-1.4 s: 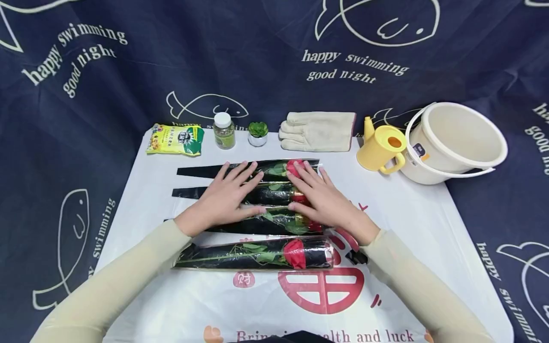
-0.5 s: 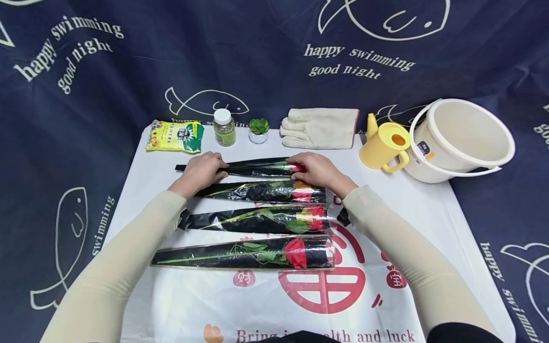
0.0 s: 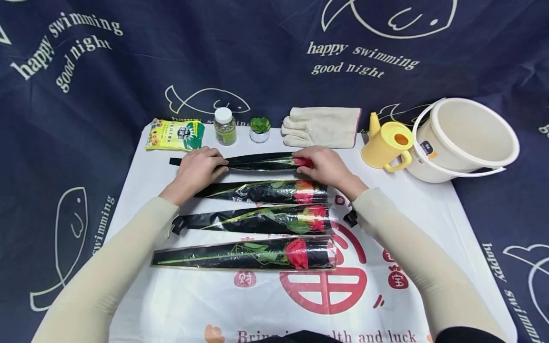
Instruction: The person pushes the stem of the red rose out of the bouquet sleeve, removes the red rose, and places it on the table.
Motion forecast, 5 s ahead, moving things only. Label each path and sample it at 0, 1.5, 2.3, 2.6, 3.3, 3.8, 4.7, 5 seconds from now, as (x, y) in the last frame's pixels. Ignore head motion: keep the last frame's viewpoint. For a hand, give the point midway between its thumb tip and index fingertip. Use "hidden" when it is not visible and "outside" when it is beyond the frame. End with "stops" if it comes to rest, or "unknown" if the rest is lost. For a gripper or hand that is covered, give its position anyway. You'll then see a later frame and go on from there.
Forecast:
red rose: (279, 163) (294, 175) (300, 179) (298, 162) (312, 155) (317, 153) (342, 152) (341, 151)
black bouquet sleeve: (253, 163) (251, 174) (258, 188) (263, 173) (278, 161) (281, 165) (286, 164) (286, 164)
left hand: (231, 167) (225, 180) (238, 199) (238, 192) (247, 178) (246, 183) (249, 187) (254, 184)
right hand: (300, 162) (334, 172) (340, 167) (342, 169) (320, 153) (312, 157) (317, 157) (320, 157)

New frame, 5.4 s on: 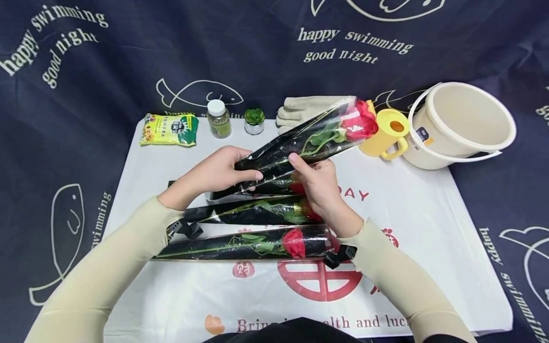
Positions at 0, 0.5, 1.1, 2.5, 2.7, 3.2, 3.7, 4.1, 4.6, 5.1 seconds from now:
red rose: (322, 141) (312, 140) (322, 138) (336, 141) (334, 141) (331, 140) (325, 146) (321, 144) (327, 148) (377, 129)
black bouquet sleeve: (281, 152) (274, 154) (274, 151) (272, 155) (273, 156) (276, 153) (273, 155) (268, 156) (267, 159) (254, 159)
left hand: (265, 172) (255, 176) (258, 170) (235, 169) (245, 173) (272, 167) (266, 168) (263, 169) (256, 171) (249, 157)
right hand: (300, 152) (314, 143) (294, 153) (317, 143) (316, 146) (306, 149) (333, 149) (339, 148) (345, 142) (398, 123)

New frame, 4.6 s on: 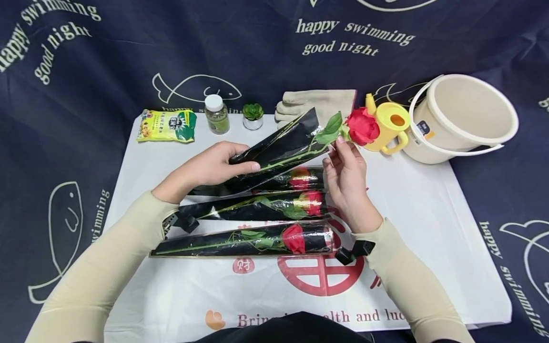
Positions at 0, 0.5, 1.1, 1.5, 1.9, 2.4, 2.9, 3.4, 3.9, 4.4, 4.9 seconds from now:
red rose: (326, 143) (376, 122) (402, 163) (409, 174) (409, 181) (407, 188) (400, 191) stops
black bouquet sleeve: (266, 155) (252, 155) (242, 147) (242, 148) (241, 153) stops
red rose: (280, 179) (280, 179) (280, 179) (280, 179) (280, 179) (280, 179) (280, 179) (280, 179) (270, 176) (271, 173) (276, 157)
black bouquet sleeve with gold print: (268, 182) (268, 182) (268, 182) (268, 182) (268, 182) (268, 182) (268, 182) (268, 182) (253, 175) (253, 172) (250, 157)
left hand: (254, 168) (247, 153) (244, 145) (253, 140) (260, 163) (258, 165) (258, 165) (249, 180) (245, 182) (244, 176) (242, 162)
right hand: (345, 138) (399, 117) (408, 152) (413, 164) (413, 172) (412, 180) (415, 170) (325, 168) (281, 180) (283, 175) (292, 162)

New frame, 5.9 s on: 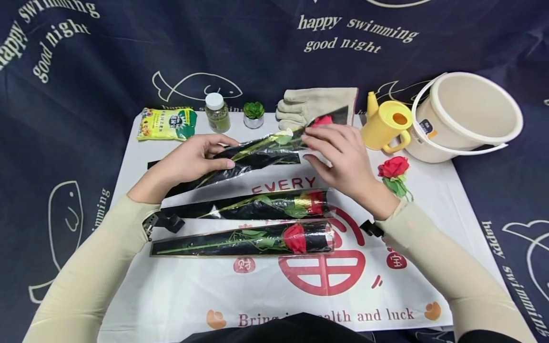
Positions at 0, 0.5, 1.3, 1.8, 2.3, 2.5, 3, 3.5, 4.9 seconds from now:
red rose: (287, 139) (287, 135) (289, 133) (305, 142) (312, 137) (313, 138) (316, 143) (321, 148) (330, 135)
black bouquet sleeve with gold print: (262, 150) (263, 148) (265, 144) (278, 152) (281, 149) (281, 150) (281, 150) (282, 156) (283, 150)
left hand: (241, 155) (238, 151) (236, 148) (254, 157) (256, 157) (257, 158) (266, 161) (273, 164) (256, 162)
right hand: (311, 146) (316, 145) (330, 143) (308, 145) (318, 136) (313, 140) (301, 147) (296, 152) (316, 138)

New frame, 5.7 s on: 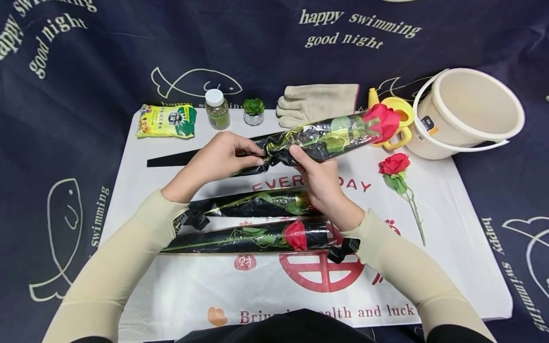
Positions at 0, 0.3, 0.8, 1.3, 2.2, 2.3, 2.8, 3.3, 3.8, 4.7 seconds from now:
red rose: (339, 137) (346, 133) (356, 123) (350, 122) (346, 123) (347, 123) (358, 123) (368, 125) (368, 128) (327, 132)
black bouquet sleeve with gold print: (287, 148) (290, 147) (293, 144) (287, 141) (291, 146) (292, 147) (288, 150) (288, 148) (290, 145) (269, 146)
left hand: (269, 159) (264, 159) (255, 157) (249, 154) (275, 156) (277, 156) (277, 157) (272, 156) (266, 154) (258, 157)
right hand: (302, 141) (313, 138) (334, 127) (348, 124) (328, 130) (324, 132) (305, 142) (317, 135) (328, 130) (347, 146)

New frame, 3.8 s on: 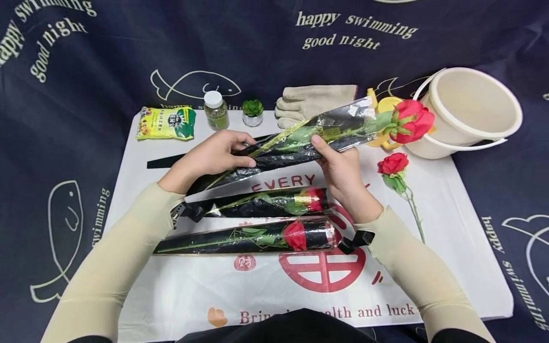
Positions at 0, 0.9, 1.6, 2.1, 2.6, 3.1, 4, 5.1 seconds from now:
red rose: (365, 129) (325, 132) (323, 148) (343, 146) (395, 147) (394, 188) (371, 186) (371, 185)
black bouquet sleeve with gold print: (287, 146) (267, 146) (261, 159) (252, 153) (235, 158) (233, 165) (227, 173) (226, 174)
left hand: (264, 155) (256, 157) (261, 162) (251, 153) (234, 152) (238, 159) (233, 165) (249, 205)
right hand: (326, 130) (344, 146) (347, 147) (365, 141) (423, 137) (403, 172) (378, 170) (294, 203)

